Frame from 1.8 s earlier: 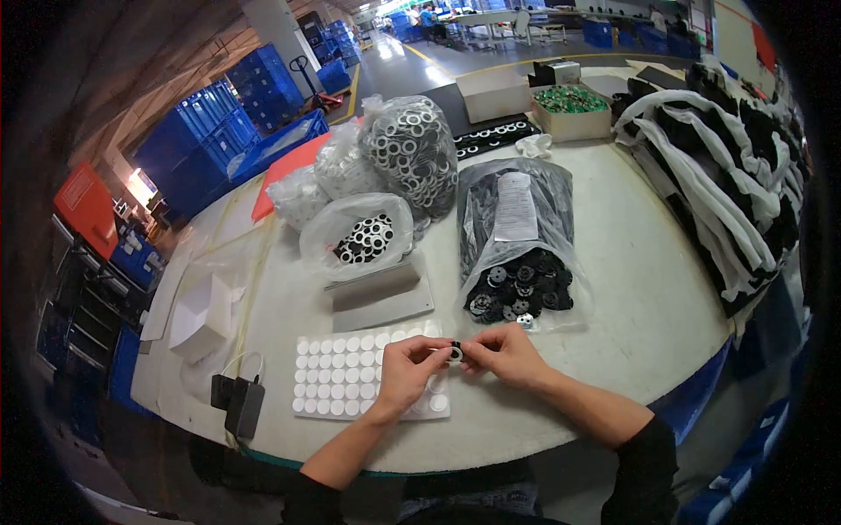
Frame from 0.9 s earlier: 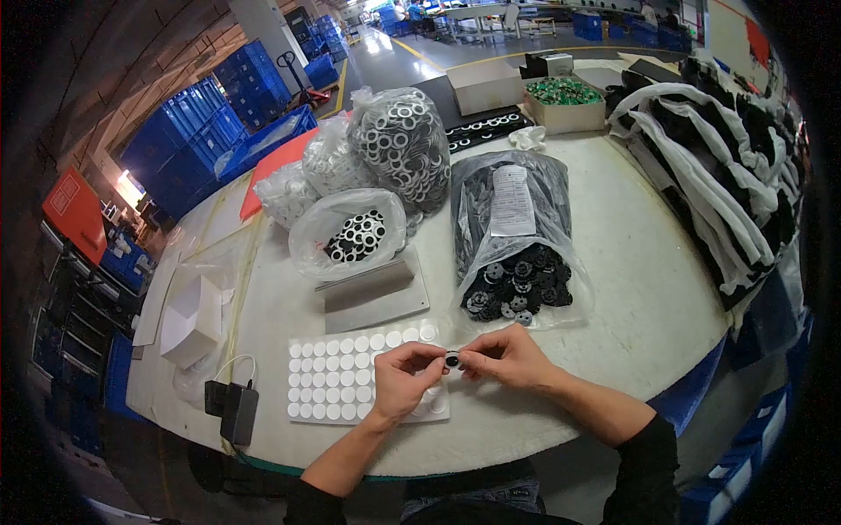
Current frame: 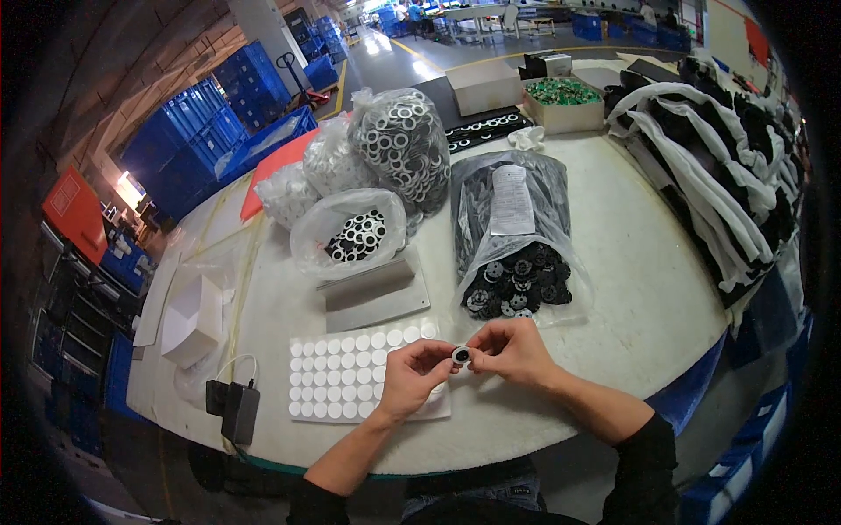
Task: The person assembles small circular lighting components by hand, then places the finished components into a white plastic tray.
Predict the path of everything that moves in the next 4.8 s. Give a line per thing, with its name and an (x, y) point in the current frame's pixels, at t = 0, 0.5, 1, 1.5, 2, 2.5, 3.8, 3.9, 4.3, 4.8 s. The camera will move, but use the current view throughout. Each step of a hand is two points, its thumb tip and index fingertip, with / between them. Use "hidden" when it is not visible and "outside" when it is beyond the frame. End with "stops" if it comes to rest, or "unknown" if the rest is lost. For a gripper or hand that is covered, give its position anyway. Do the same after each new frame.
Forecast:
black plastic disc: (461, 356) (462, 373) (458, 358) (439, 353) hidden hidden hidden hidden hidden hidden
white adhesive ring: (461, 356) (462, 373) (458, 359) (439, 353) hidden hidden hidden hidden hidden hidden
black plastic disc: hidden hidden hidden hidden hidden hidden (475, 338) (474, 338) (488, 326) (469, 321)
white adhesive ring: hidden hidden hidden hidden hidden hidden (393, 328) (398, 331) (427, 349) (443, 343)
left hand: (452, 361)/(454, 349) (457, 368)/(458, 362) (448, 354)/(449, 349) (450, 357)/(445, 346) (341, 218)/(334, 214) (420, 342)/(413, 340) (391, 329)/(388, 327) (393, 332)/(391, 329) (421, 349)/(423, 346) (436, 346)/(437, 342)
right hand: (470, 357)/(471, 351) (468, 365)/(472, 357) (461, 350)/(461, 343) (466, 353)/(457, 337) (544, 286)/(552, 276) (516, 299)/(518, 292) (481, 344)/(474, 328) (485, 343)/(474, 329) (497, 334)/(486, 317) (481, 336)/(469, 325)

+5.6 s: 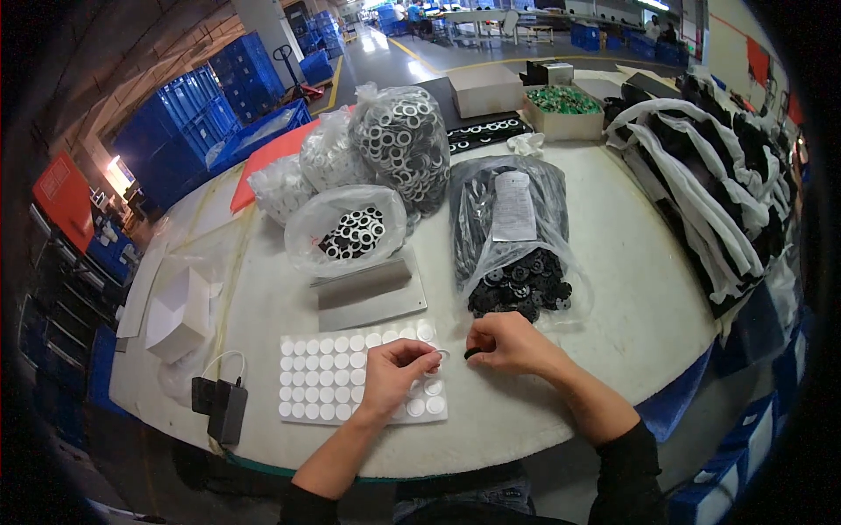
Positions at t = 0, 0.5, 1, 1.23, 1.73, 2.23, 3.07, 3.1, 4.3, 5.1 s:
black plastic disc: (472, 353) (440, 349) (443, 348) (442, 355) (442, 354) (440, 353) (440, 354) (440, 357) (385, 329) hidden
white adhesive ring: (442, 354) (438, 352) (443, 349) (442, 355) (442, 354) (440, 353) (440, 354) (440, 357) (385, 329) hidden
left hand: (435, 356)/(435, 351) (435, 351)/(431, 346) (433, 354)/(432, 349) (434, 355)/(434, 353) (438, 355)/(435, 349) (438, 353)/(439, 345) (433, 353)/(436, 349) (432, 354)/(435, 349) (383, 328)/(383, 325) (355, 287)/(354, 281)
right hand: (477, 357)/(476, 341) (450, 354)/(445, 348) (456, 349)/(452, 346) (455, 356)/(453, 350) (452, 355)/(452, 354) (448, 357)/(450, 351) (451, 351)/(453, 348) (452, 352)/(454, 348) (512, 315)/(524, 313) (497, 326)/(498, 312)

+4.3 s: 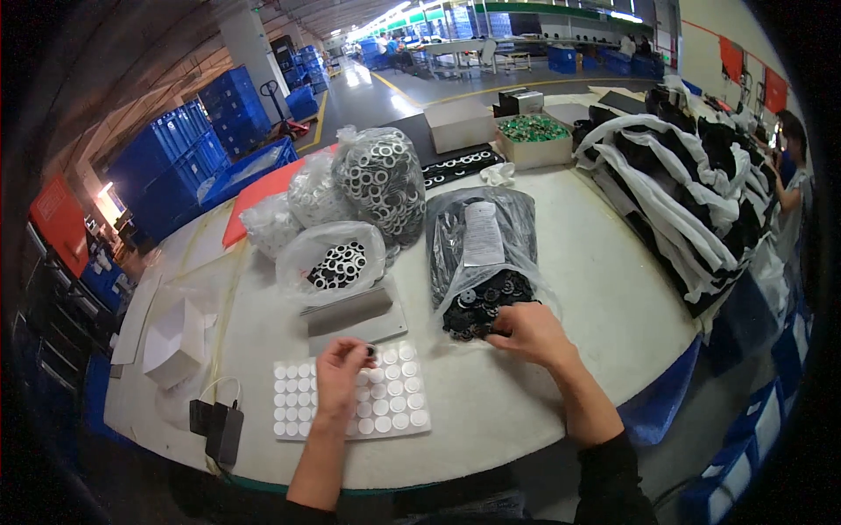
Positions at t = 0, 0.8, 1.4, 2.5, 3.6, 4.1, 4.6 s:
black plastic disc: hidden (471, 340) (420, 394) hidden (425, 365) (424, 363) (418, 370)
left hand: (369, 350)/(369, 348) (343, 315)/(342, 309) (386, 439)/(383, 439) (389, 430)/(382, 429) (399, 370)/(398, 364) (415, 381)/(415, 377) (412, 378)/(410, 372)
right hand: (490, 336)/(501, 333) (474, 345)/(475, 333) (430, 401)/(421, 387) (419, 436)/(409, 426) (436, 369)/(433, 367) (436, 367)/(430, 366) (430, 377)/(426, 375)

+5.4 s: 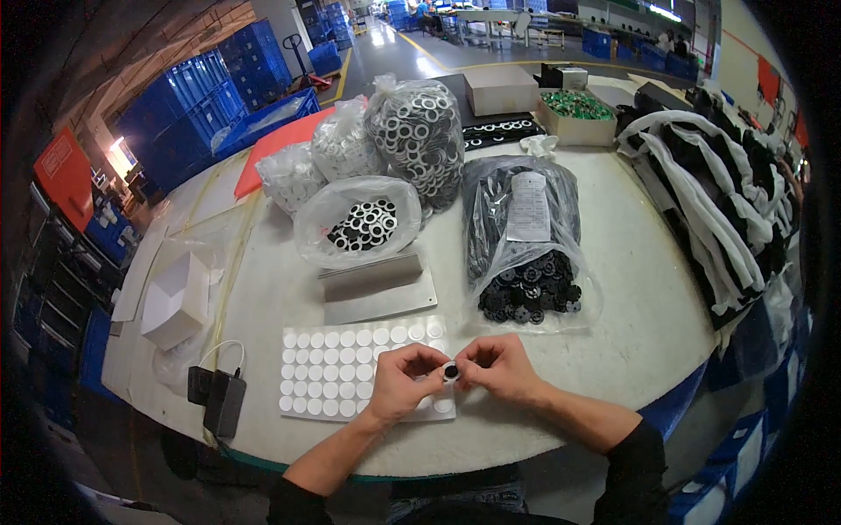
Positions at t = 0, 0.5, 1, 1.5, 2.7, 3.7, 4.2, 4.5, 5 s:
black plastic disc: hidden hidden hidden hidden (467, 348) (448, 365) (449, 349) (447, 351) (447, 357)
white adhesive ring: hidden hidden hidden hidden hidden (381, 362) (440, 363) (446, 357) (447, 361)
left hand: (447, 371)/(446, 362) (443, 363)/(444, 357) (449, 380)/(446, 360) (373, 325)/(375, 320) (402, 399)/(398, 393) (372, 358)/(373, 356) (433, 366)/(431, 362) stops
right hand: (457, 367)/(457, 368) (456, 368)/(453, 363) (450, 375)/(448, 368) (497, 302)/(501, 288) (473, 352)/(472, 342) (457, 366)/(454, 361) (464, 351)/(459, 348) (463, 358)/(454, 354) (460, 362)/(454, 357)

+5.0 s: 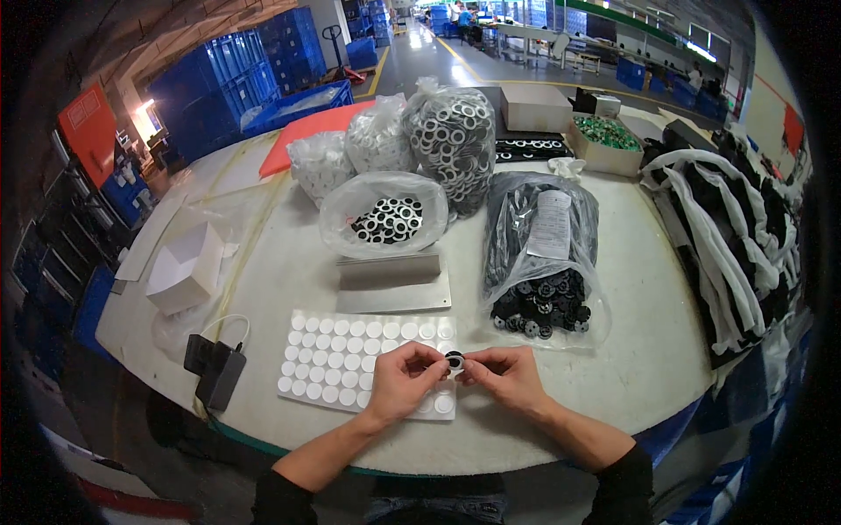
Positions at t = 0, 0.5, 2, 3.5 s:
black plastic disc: (455, 360) (457, 375) (444, 376) hidden
left hand: (444, 364)/(443, 359) (451, 373)/(450, 366) (452, 380)/(455, 368) (385, 376)/(387, 369)
right hand: (467, 366)/(461, 361) (466, 377)/(469, 374) (481, 370)/(478, 371) (477, 359)/(480, 346)

